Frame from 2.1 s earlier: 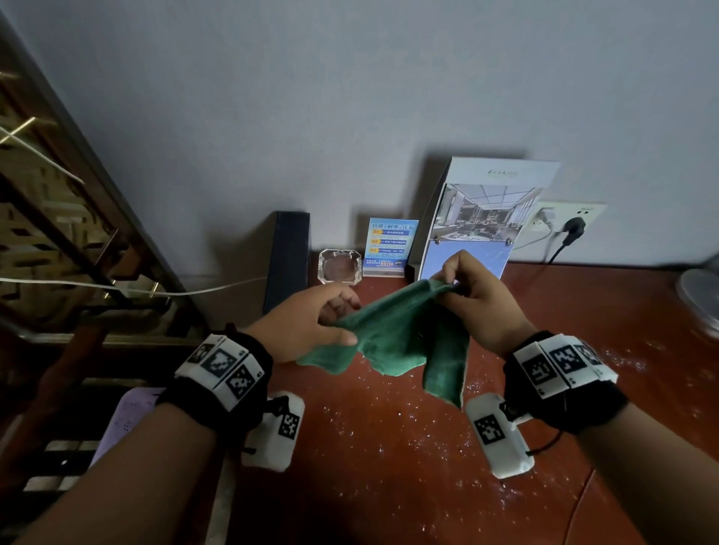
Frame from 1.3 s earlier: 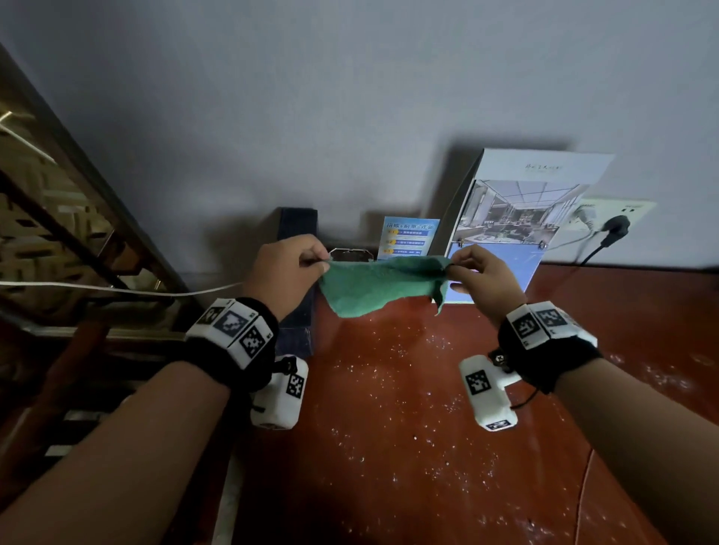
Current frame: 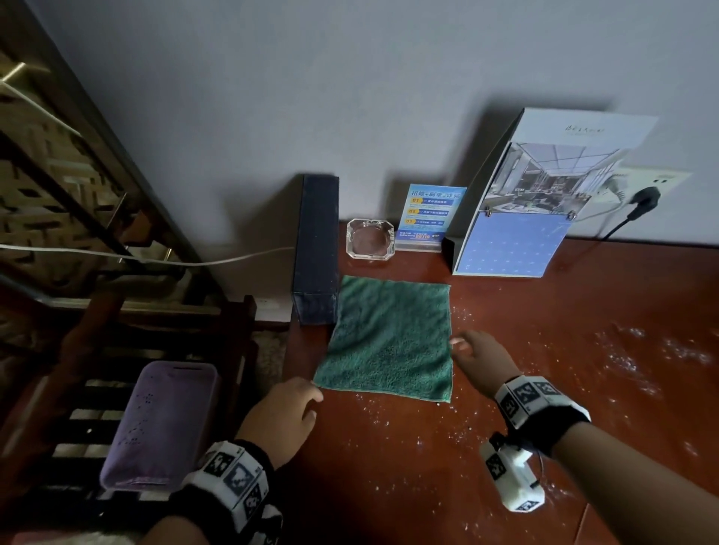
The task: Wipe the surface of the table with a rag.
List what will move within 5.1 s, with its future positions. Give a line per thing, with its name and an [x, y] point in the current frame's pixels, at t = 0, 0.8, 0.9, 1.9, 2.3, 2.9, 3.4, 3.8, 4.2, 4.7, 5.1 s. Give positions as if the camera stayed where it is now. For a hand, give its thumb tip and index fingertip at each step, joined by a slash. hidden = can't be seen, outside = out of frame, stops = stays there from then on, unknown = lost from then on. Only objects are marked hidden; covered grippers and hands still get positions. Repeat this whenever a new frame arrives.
green cleaning rag: [390, 338] [389, 334] [389, 333] [377, 368] [372, 396] [368, 414] [361, 446] [371, 478] [383, 516] [394, 527] [419, 521]
left hand: [318, 399]/[328, 386] [325, 455]/[323, 414] [325, 456]/[323, 415] [310, 425]/[324, 414] [295, 427]/[311, 425] [296, 421]/[314, 407] [303, 415]/[320, 404] [316, 409]/[320, 380] [323, 422]/[322, 385] [332, 423]/[316, 383] [333, 423]/[316, 384]
right hand: [451, 349]/[446, 342] [347, 329]/[359, 293] [342, 334]/[356, 295] [317, 364]/[342, 323] [310, 389]/[336, 344] [315, 413]/[332, 363] [309, 451]/[316, 399] [313, 497]/[320, 446] outside/[322, 491] outside/[334, 530] outside/[363, 525]

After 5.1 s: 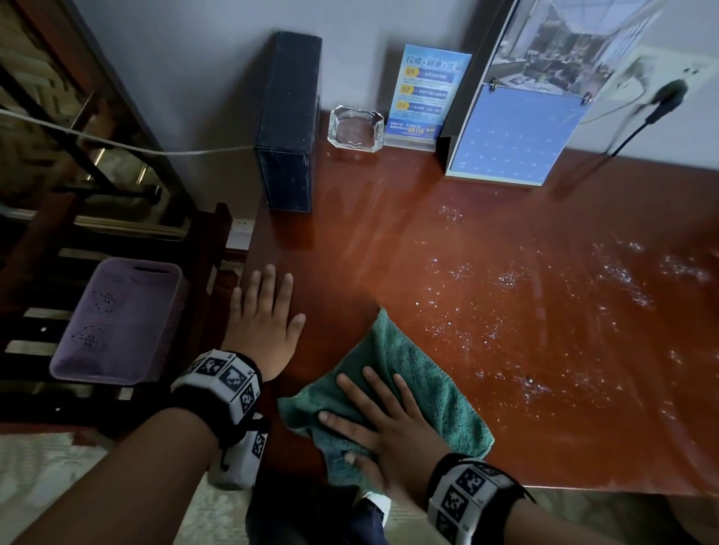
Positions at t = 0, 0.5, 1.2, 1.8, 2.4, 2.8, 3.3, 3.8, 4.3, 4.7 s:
green cleaning rag: [386, 407] [411, 395] [412, 377] [406, 328] [399, 267] [397, 237] [401, 213] [431, 231] [440, 235] [442, 235]
left hand: [301, 310]/[285, 271] [302, 311]/[285, 270] [327, 281]/[315, 242] [331, 283]/[313, 245] [328, 281]/[315, 270] [327, 281]/[314, 254] [327, 283]/[312, 256] [324, 288]/[306, 265] [336, 278]/[309, 244] [331, 277]/[312, 246]
right hand: [345, 450]/[327, 406] [376, 421]/[357, 384] [375, 391]/[357, 359] [362, 333]/[349, 302] [357, 254]/[357, 226] [358, 216]/[366, 192] [365, 192]/[387, 168] [396, 205]/[423, 180] [416, 204]/[435, 180] [403, 215]/[428, 189]

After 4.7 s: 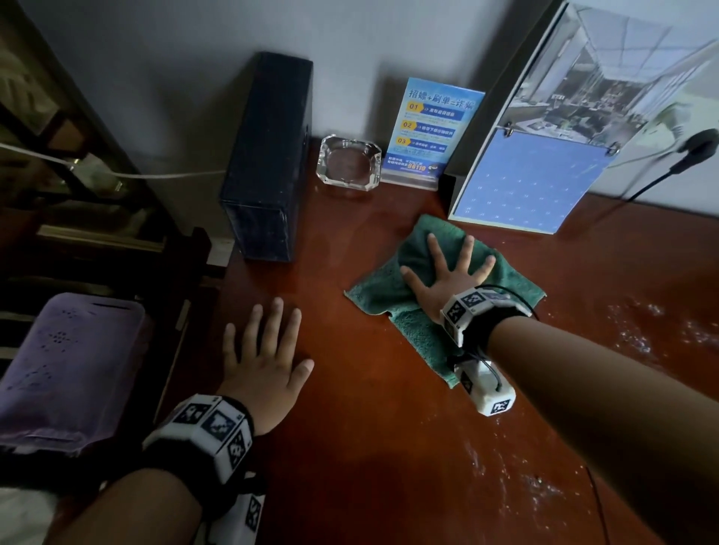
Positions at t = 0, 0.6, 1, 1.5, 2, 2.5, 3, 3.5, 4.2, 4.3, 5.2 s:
green cleaning rag: [442, 292] [447, 326] [444, 359] [440, 414] [438, 497] [436, 503] [424, 543] outside [516, 527] [530, 529] [464, 515]
left hand: [309, 354]/[290, 306] [310, 354]/[291, 307] [310, 354]/[294, 306] [310, 353]/[295, 306] [311, 352]/[295, 307] [311, 353]/[296, 307] [344, 347]/[328, 302] [439, 360]/[422, 314] [450, 363]/[436, 318] [451, 365]/[436, 319] [456, 367]/[437, 321]
right hand: [398, 269]/[428, 236] [399, 306]/[446, 274] [399, 335]/[450, 301] [394, 395]/[447, 350] [388, 490]/[443, 424] [396, 464]/[438, 411] [385, 511]/[414, 454] outside/[409, 499] outside/[460, 511] outside/[471, 499] [402, 529]/[387, 478]

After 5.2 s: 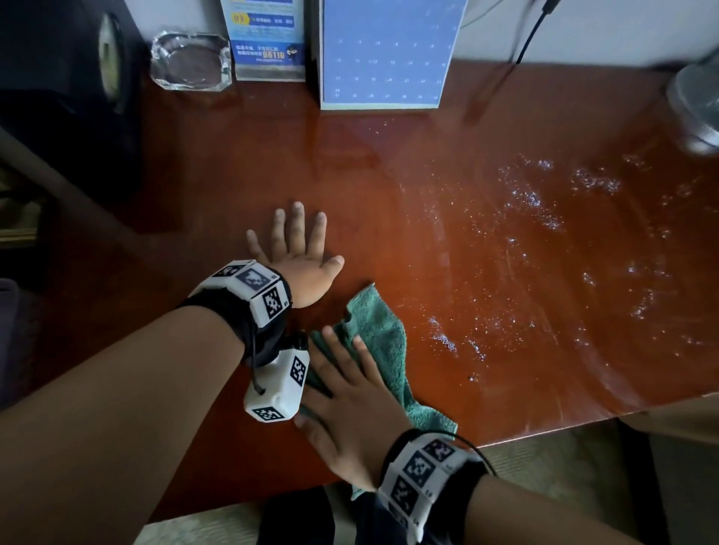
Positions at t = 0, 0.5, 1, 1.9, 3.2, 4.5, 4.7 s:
green cleaning rag: [362, 384] [392, 391] [421, 341] [417, 309] [413, 276] [388, 154] [397, 156]
right hand: [295, 409]/[284, 372] [354, 455]/[323, 410] [392, 379]/[358, 352] [393, 330]/[367, 301] [389, 291]/[363, 268] [366, 152]/[369, 119] [374, 145]/[385, 114]

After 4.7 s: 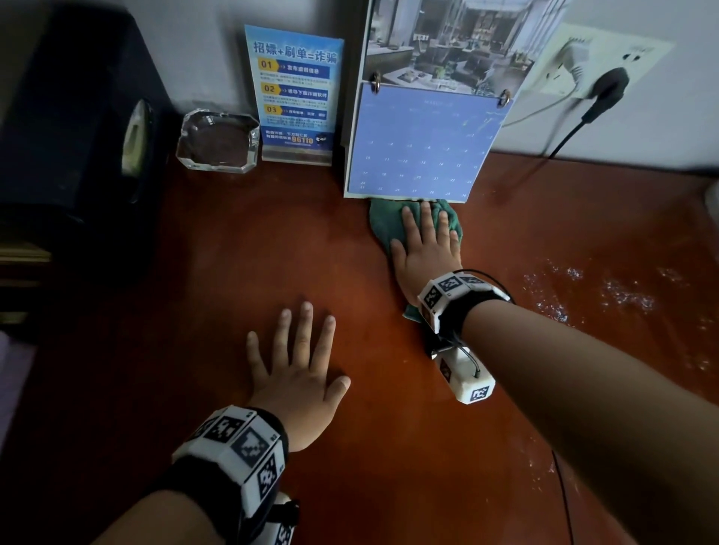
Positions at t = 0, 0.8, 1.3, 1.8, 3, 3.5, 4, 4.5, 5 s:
green cleaning rag: [418, 249] [470, 284] [496, 335] [509, 389] [494, 528] outside [533, 534] [558, 533] [535, 523]
left hand: [349, 373]/[327, 315] [349, 373]/[328, 315] [350, 373]/[329, 316] [350, 373]/[329, 316] [438, 364]/[418, 313] [461, 377]/[436, 327] stops
right hand: [395, 237]/[410, 205] [435, 261]/[467, 235] [459, 304]/[495, 280] [471, 351]/[511, 328] outside/[484, 497] outside/[487, 523] outside/[503, 511] outside/[531, 502] outside

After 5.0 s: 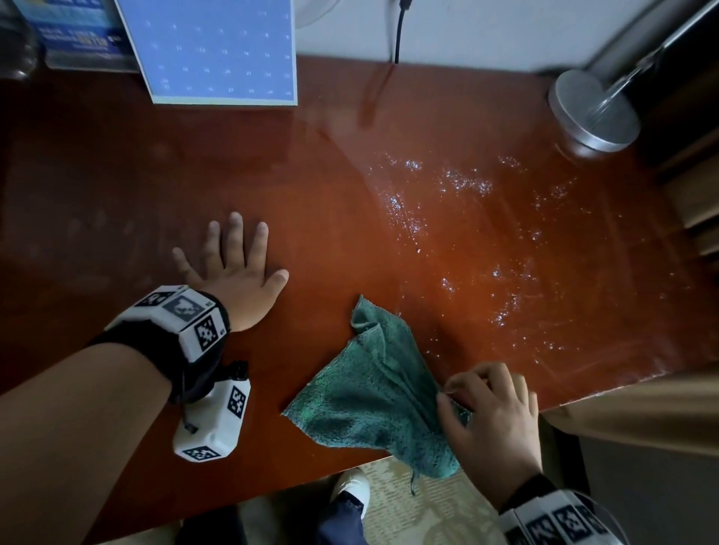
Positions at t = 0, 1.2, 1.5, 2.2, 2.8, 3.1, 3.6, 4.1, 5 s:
green cleaning rag: [373, 393] [384, 389] [390, 382] [398, 307] [369, 229] [353, 203] [348, 153] [352, 129] [424, 171]
left hand: [286, 266]/[262, 224] [287, 266]/[261, 225] [287, 267]/[262, 224] [288, 267]/[262, 224] [287, 267]/[261, 223] [287, 266]/[257, 220] [278, 273]/[258, 255] [278, 270]/[252, 251] [288, 267]/[260, 220]
right hand: [440, 399]/[449, 396] [365, 418]/[345, 368] [373, 421]/[346, 361] [389, 338]/[355, 298] [353, 254]/[326, 216] [337, 220]/[318, 181] [326, 162]/[318, 127] [321, 125]/[329, 94] [399, 157]/[430, 138]

